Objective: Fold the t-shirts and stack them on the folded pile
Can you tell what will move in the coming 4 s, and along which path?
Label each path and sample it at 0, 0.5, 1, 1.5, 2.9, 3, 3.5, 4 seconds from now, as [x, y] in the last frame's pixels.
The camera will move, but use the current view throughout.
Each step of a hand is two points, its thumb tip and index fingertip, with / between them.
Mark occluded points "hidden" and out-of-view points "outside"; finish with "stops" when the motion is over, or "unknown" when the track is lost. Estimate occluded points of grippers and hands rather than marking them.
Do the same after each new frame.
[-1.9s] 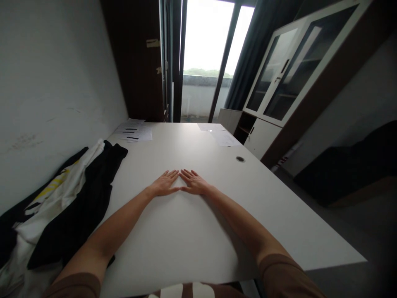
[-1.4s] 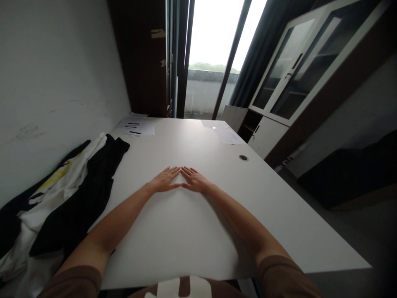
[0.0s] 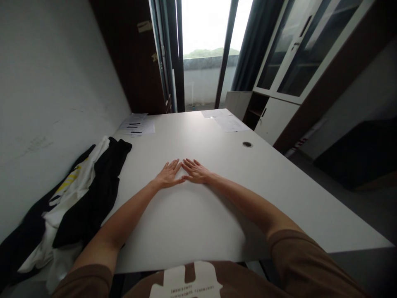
black t-shirt with pink lettering: [98, 193] [98, 193] [104, 192] [124, 189] [169, 176] [171, 189] [167, 184] [168, 179]
left hand: [183, 180]/[182, 163] [182, 176]/[181, 164] [123, 168]/[118, 165] [166, 164]/[166, 166] [200, 185]/[205, 183] [189, 167]/[193, 168] [165, 166]/[164, 164] [142, 158]/[141, 155]
right hand: [183, 178]/[181, 163] [183, 174]/[181, 165] [188, 169]/[187, 167] [189, 165]/[188, 165] [191, 164]/[191, 158] [195, 162]/[191, 158] [204, 151]/[202, 145] [215, 150]/[212, 147]

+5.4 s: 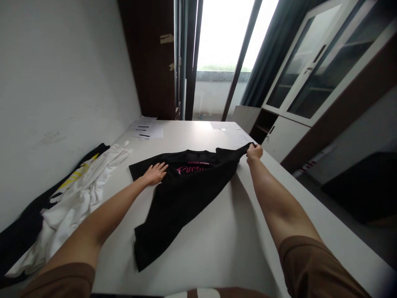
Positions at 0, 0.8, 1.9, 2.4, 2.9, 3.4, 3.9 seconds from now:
black t-shirt with pink lettering: [181, 192] [180, 185] [200, 205] [192, 206] [190, 206] [190, 205] hidden
left hand: [165, 173]/[168, 166] [166, 171]/[170, 166] [167, 211]/[163, 211] [164, 205]/[163, 209] [170, 168]/[166, 160] [168, 158]/[164, 152] unknown

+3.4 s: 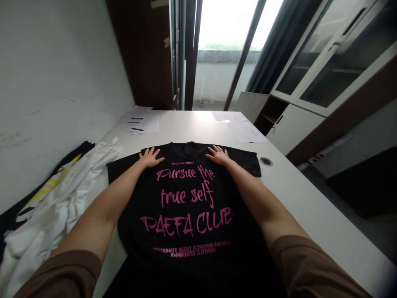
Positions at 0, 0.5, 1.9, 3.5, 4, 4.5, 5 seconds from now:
black t-shirt with pink lettering: [188, 211] hidden [181, 203] [184, 192] [184, 193] [190, 198] [197, 204]

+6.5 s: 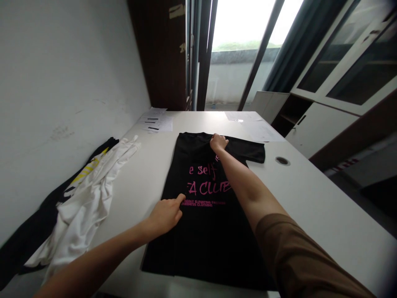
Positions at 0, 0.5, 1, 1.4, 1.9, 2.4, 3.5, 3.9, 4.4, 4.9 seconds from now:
black t-shirt with pink lettering: [206, 195] [206, 194] [207, 194] [210, 193] [211, 193] [212, 193] [215, 192] stops
left hand: [177, 210]/[183, 200] [180, 211]/[180, 214] [180, 211]/[187, 214] [204, 218]/[212, 214] [209, 245]/[210, 234] [214, 231]/[220, 223] [191, 138]/[185, 135] [201, 147]/[199, 142] [235, 212]/[239, 193] [289, 281]/[302, 265]
right hand: [214, 139]/[212, 139] [204, 146]/[211, 143] [200, 136]/[200, 129] [210, 120]/[211, 114] [219, 143]/[218, 135] [219, 139]/[223, 134] [191, 181]/[192, 168] [203, 175]/[204, 165] [259, 156]/[268, 156] [258, 148]/[258, 142]

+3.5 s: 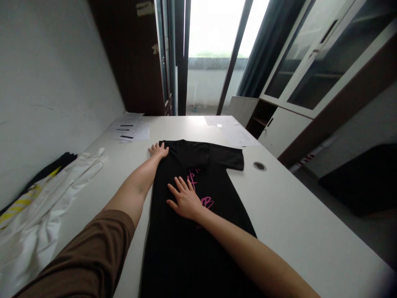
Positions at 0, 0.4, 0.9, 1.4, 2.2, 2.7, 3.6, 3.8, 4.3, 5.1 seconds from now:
black t-shirt with pink lettering: [195, 211] [195, 211] [195, 206] [196, 210] [188, 214] [177, 216] [175, 213] [176, 213] [183, 209] [185, 206]
left hand: [169, 146]/[163, 142] [179, 156]/[178, 150] [215, 236]/[219, 210] outside/[287, 295] outside outside outside outside outside/[195, 292] outside
right hand: [166, 200]/[168, 183] [181, 190]/[183, 177] [238, 162]/[246, 162] [236, 154]/[236, 148] [224, 141]/[221, 139] [184, 130]/[184, 131] [154, 155]/[156, 147] [165, 151]/[165, 146] [196, 151]/[202, 148] [200, 149]/[206, 148]

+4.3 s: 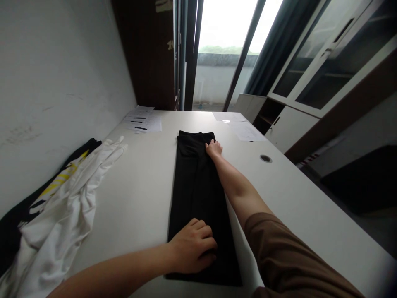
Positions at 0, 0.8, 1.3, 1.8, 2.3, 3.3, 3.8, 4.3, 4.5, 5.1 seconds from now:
left hand: [214, 262]/[215, 250] [222, 275]/[218, 264] [223, 264]/[223, 250] [218, 257]/[229, 243] [220, 262]/[232, 244] [221, 268]/[232, 247] [187, 219]/[194, 203] [161, 261]/[178, 250] [160, 279]/[175, 263] [169, 283]/[170, 289]
right hand: [207, 144]/[212, 142] [211, 142]/[217, 142] [216, 138]/[218, 138] [209, 141]/[212, 137] [189, 153]/[191, 146] [202, 155]/[200, 149] [233, 220]/[223, 205] [227, 260]/[209, 245] [233, 282]/[221, 258] [248, 287]/[247, 285]

